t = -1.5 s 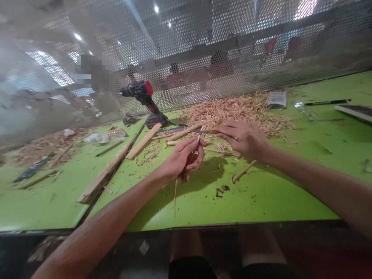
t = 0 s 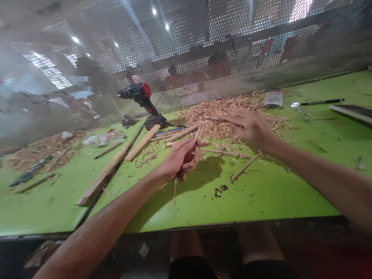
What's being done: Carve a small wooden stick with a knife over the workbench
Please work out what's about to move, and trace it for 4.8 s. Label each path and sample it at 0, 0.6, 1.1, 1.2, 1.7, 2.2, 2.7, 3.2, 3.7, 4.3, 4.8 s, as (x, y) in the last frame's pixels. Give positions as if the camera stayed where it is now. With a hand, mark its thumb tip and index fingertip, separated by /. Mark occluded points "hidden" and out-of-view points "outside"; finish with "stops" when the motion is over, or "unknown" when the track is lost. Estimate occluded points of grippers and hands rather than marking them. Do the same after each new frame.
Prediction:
small carving knife: (220, 120) (206, 134) (209, 129) (206, 133) (207, 133) (208, 131) (211, 129) (207, 133) (210, 131) (211, 129) (207, 132)
right hand: (228, 122)/(217, 123) (217, 133)/(208, 131) (218, 131)/(209, 130) (215, 134)/(206, 132) (217, 132)/(209, 131) stops

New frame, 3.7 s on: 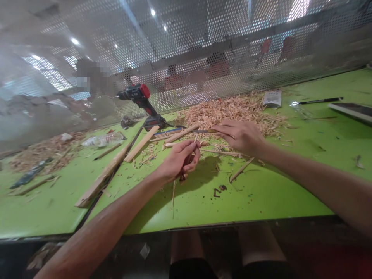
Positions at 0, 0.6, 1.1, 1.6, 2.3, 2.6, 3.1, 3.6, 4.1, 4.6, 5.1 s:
small carving knife: (208, 131) (209, 129) (206, 132) (216, 121) (213, 124) (206, 133) (206, 132) (208, 131) (208, 132) (209, 131) (221, 116)
right hand: (217, 132)/(209, 131) (217, 131)/(208, 130) (216, 132)/(208, 131) (223, 124)/(213, 125) (220, 127)/(213, 125) (215, 133)/(207, 131) (215, 132)/(207, 130) (217, 132)/(209, 131) (217, 132)/(210, 132) (220, 130)/(211, 130) (229, 117)/(219, 118)

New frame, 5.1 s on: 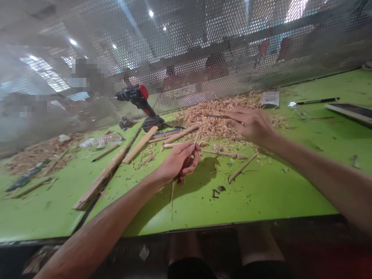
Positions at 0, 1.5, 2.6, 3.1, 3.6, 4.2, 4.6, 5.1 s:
small carving knife: (220, 116) (202, 135) (206, 133) (219, 116) (203, 136) (206, 133) (215, 126) (205, 133)
right hand: (228, 118)/(218, 119) (213, 136)/(204, 132) (219, 132)/(209, 130) (227, 120)/(218, 119) (214, 136)/(205, 134) (218, 132)/(208, 129) (222, 127)/(214, 127) (214, 134)/(206, 132)

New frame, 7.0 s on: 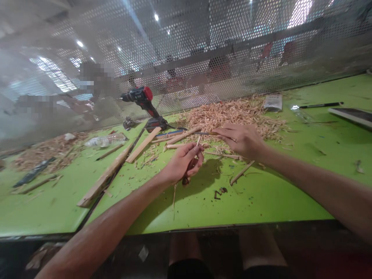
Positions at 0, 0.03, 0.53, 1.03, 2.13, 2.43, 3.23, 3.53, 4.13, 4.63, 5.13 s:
small carving knife: (209, 133) (209, 133) (213, 131) (208, 136) (207, 136) (206, 136) (211, 130) (203, 140) (204, 139) (206, 137) (220, 118)

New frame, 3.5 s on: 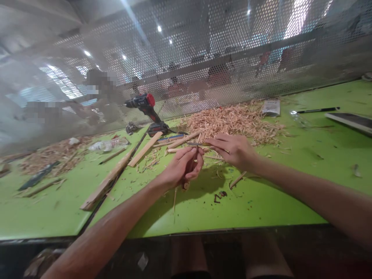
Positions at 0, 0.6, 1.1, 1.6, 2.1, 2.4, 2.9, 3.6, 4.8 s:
small carving knife: (203, 144) (204, 143) (205, 141) (219, 123) (202, 144) (203, 143) stops
right hand: (211, 145)/(200, 143) (216, 142)/(204, 140) (217, 140)/(207, 138) (225, 128)/(218, 128) (212, 145)/(202, 143) (212, 145)/(202, 141) (216, 142)/(206, 138) (210, 144)/(202, 143) (218, 142)/(206, 139)

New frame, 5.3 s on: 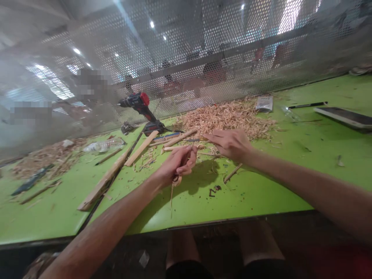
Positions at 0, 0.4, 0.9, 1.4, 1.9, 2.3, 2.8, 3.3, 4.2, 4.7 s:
small carving knife: (201, 139) (213, 123) (199, 139) (214, 125) (197, 142) (199, 139) (201, 139) (209, 126) (214, 120) (217, 116)
thin whittled wooden stick with looped end: (185, 158) (185, 159) (186, 159) (186, 156) (185, 159) (185, 158) (184, 159) (186, 159) (182, 141) (186, 146)
left hand: (196, 145)/(195, 151) (195, 146)/(196, 152) (195, 144)/(195, 151) (194, 144)/(194, 150) (194, 145)/(192, 150) (194, 144)/(191, 151) (194, 144)/(192, 150) (196, 145)/(193, 152) (183, 131)/(181, 132) (178, 133)/(176, 130)
right hand: (216, 137)/(203, 136) (220, 126)/(211, 125) (209, 140)/(199, 138) (217, 128)/(209, 126) (206, 142)/(197, 138) (210, 139)/(199, 136) (212, 139)/(201, 135) (217, 129)/(208, 127) unknown

